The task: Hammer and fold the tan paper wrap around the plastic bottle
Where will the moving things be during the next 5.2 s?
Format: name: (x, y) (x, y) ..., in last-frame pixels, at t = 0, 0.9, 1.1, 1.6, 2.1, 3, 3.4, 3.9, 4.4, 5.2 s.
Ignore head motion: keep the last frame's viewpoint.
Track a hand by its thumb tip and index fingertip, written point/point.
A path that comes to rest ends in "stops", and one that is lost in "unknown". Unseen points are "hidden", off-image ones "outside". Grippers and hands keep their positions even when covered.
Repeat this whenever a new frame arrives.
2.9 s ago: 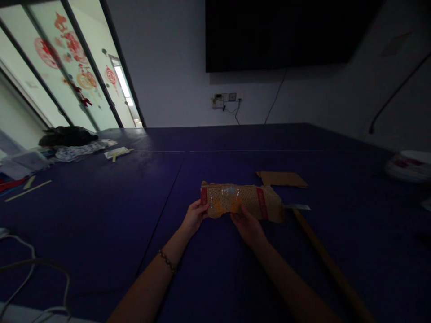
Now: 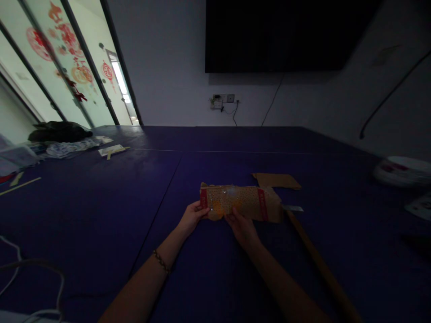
tan paper wrap with red stripes: (240, 202) (263, 179) (278, 179) (287, 186) (284, 185) stops
left hand: (210, 210)/(210, 202) (232, 187)/(231, 183) (249, 184)/(250, 182) (260, 186)/(260, 185) (258, 188)/(258, 186) (259, 186)/(259, 188) (258, 185)/(259, 187) (262, 187)/(259, 188) (257, 189)/(257, 186) (256, 195)/(252, 188)

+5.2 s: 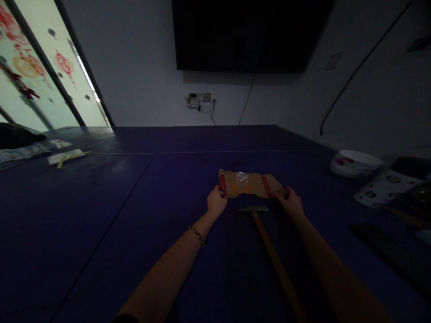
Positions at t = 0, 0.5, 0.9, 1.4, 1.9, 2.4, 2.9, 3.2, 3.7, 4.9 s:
left hand: (226, 197)/(223, 189) (226, 190)/(225, 185) (223, 193)/(222, 189) (224, 191)/(222, 188) (223, 185)/(223, 185) (228, 194)/(225, 190) (228, 197)/(228, 196) (228, 195)/(229, 194) (224, 193)/(226, 191) (200, 219)/(203, 207)
right hand: (274, 193)/(285, 187) (273, 194)/(285, 186) (274, 194)/(282, 183) (274, 195)/(280, 184) (274, 195)/(275, 187) (281, 192)/(285, 182) unknown

